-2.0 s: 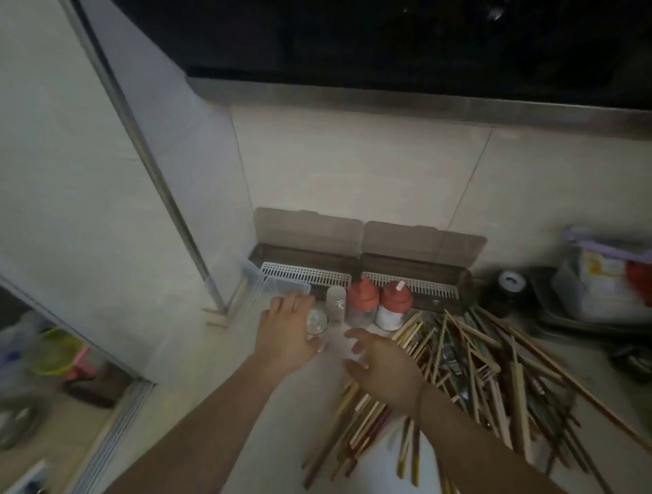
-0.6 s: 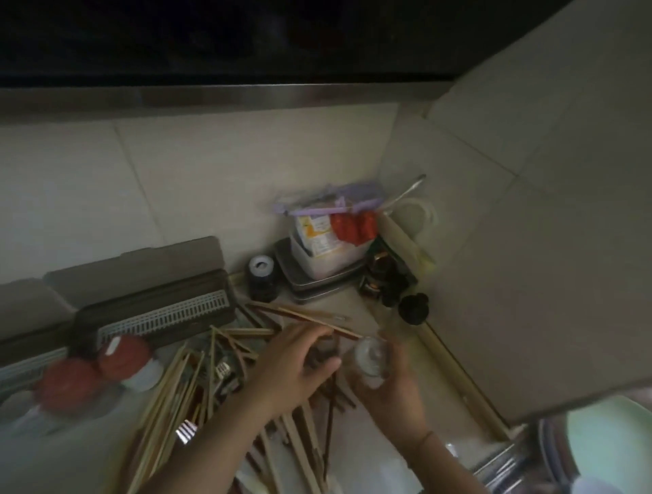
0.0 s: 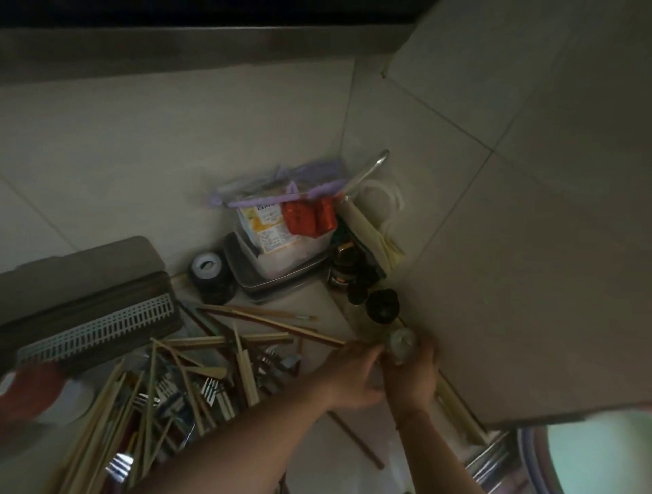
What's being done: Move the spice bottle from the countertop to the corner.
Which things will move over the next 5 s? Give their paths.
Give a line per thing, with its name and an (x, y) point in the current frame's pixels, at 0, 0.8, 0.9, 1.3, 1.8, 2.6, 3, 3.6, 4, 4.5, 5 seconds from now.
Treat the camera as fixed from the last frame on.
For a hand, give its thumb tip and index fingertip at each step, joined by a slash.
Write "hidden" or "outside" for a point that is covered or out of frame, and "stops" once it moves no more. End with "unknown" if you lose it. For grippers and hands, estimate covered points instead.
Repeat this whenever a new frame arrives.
red-capped bottle with white tip: (46, 395) (46, 395) (46, 395) (43, 387) (64, 389) (430, 386) (431, 374) (419, 366) stops
clear bottle with red cap: outside outside outside outside outside outside outside outside outside (28, 397) (238, 383)
left hand: (384, 386)/(384, 339) (171, 389)/(188, 377) (90, 406)/(108, 395) outside (42, 455)/outside (403, 420)/(408, 385) (418, 427)/(415, 374) (268, 390)/(276, 371) outside outside (158, 419)/(162, 416)
right hand: (381, 357)/(412, 339) (180, 398)/(184, 372) (111, 407)/(110, 373) (12, 432)/(21, 359) (3, 433)/(48, 342) (401, 396)/(434, 372) (407, 384)/(437, 368) (306, 397)/(335, 363) outside outside (187, 429)/(217, 379)

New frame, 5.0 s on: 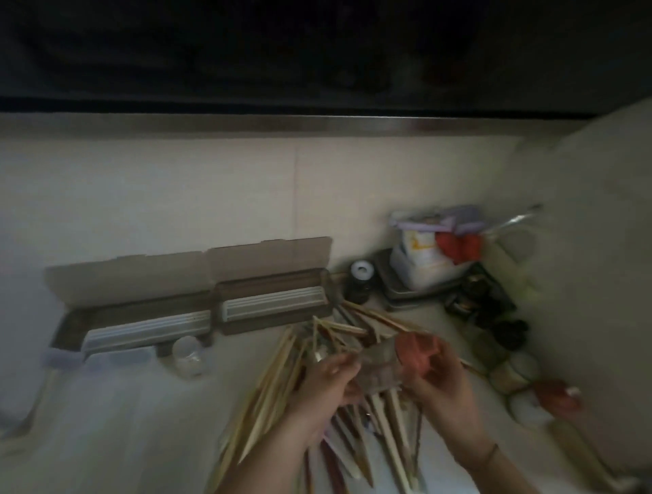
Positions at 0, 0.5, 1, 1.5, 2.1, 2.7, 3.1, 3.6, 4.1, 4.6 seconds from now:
clear bottle with red cap: (397, 362) (571, 442) (584, 451) (582, 451) hidden hidden (583, 448) stops
small shaker with silver cap: (189, 356) (189, 356) (189, 356) (189, 356) (189, 356) (209, 348) (405, 390) outside outside (633, 491)
left hand: (359, 363)/(363, 362) (543, 428)/(551, 449) (583, 450)/(595, 464) (521, 437)/(531, 439) (237, 373)/(211, 346) (227, 359)/(203, 340) (385, 396)/(390, 365) outside/(525, 483) (510, 485)/(506, 452) outside/(531, 473)
right hand: (395, 370)/(412, 344) (556, 446)/(604, 434) (590, 443)/(609, 437) (566, 458)/(602, 442) (303, 394)/(290, 372) (279, 396)/(269, 375) (388, 400)/(404, 374) (585, 488)/(612, 489) outside/(622, 471) outside/(629, 472)

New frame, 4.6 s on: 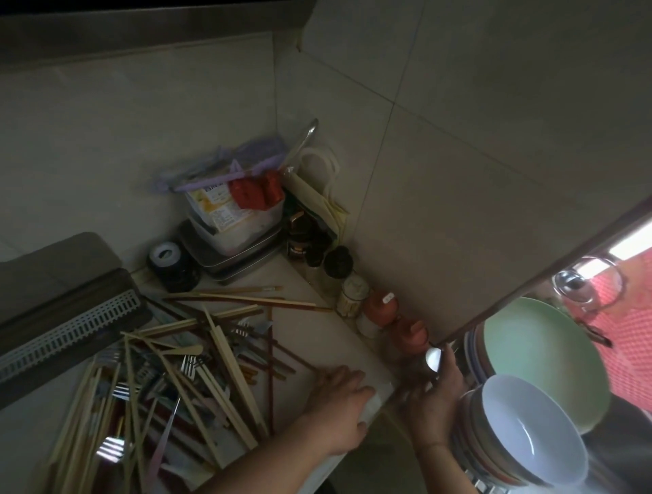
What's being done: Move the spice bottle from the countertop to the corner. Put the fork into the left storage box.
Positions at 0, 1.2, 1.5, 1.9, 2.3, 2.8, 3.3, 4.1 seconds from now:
left hand: (366, 419)/(371, 382) (232, 430)/(242, 414) outside outside outside outside outside outside
right hand: (420, 381)/(436, 343) (280, 406)/(279, 401) (160, 460)/(157, 459) (132, 474)/(143, 463) (160, 458)/(158, 447) (208, 422)/(210, 431) outside outside

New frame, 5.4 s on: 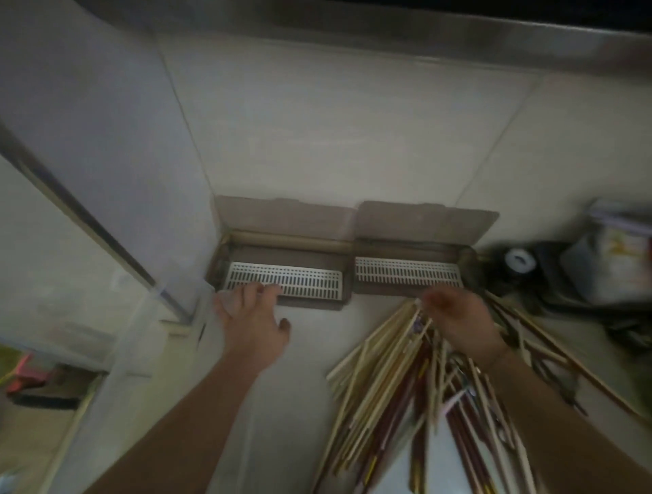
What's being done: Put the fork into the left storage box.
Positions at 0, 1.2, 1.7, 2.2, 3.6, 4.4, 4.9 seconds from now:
pink-handled fork: (452, 401) (452, 401) (452, 401) hidden (446, 388) (289, 287) (299, 290)

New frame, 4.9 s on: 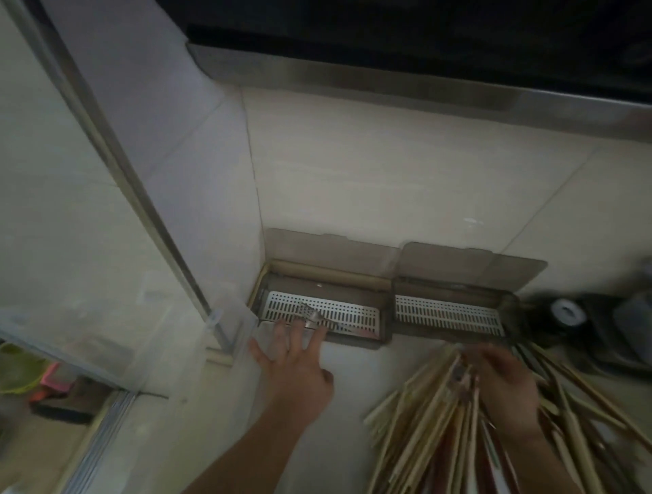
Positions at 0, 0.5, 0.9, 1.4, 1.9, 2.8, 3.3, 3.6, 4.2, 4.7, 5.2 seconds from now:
metal fork: hidden (510, 422) (510, 422) (503, 411) (504, 410) (507, 407) (340, 298) (330, 310) (329, 323) stops
metal fork: hidden hidden hidden hidden hidden hidden hidden hidden hidden (508, 421) (520, 427)
right hand: (468, 355)/(466, 356) (538, 459)/(530, 462) (525, 457)/(517, 455) (487, 409)/(480, 403) (484, 439)/(484, 424) (497, 429)/(517, 435) (349, 304)/(337, 303) (345, 310)/(335, 310) (487, 364)/(478, 356) (533, 452)/(525, 461) (510, 450)/(512, 455)

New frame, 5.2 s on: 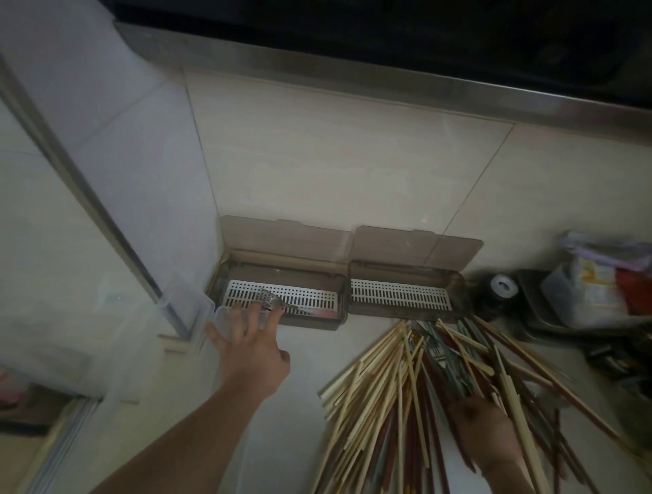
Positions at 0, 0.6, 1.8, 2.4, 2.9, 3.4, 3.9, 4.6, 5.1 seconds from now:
metal fork: (458, 387) (322, 275) (286, 306) (286, 306) (286, 306) (286, 306) (286, 306) hidden hidden
metal fork: hidden hidden (444, 369) (444, 369) (444, 374) (454, 382) (319, 276) (287, 304) (286, 304)
right hand: (450, 408)/(451, 413) (332, 283)/(329, 282) (448, 372)/(442, 364) (460, 403)/(455, 401) (448, 388)/(448, 399) (474, 413)/(467, 427) (346, 299)/(338, 300) (312, 306)/(307, 311) (450, 362)/(441, 360)

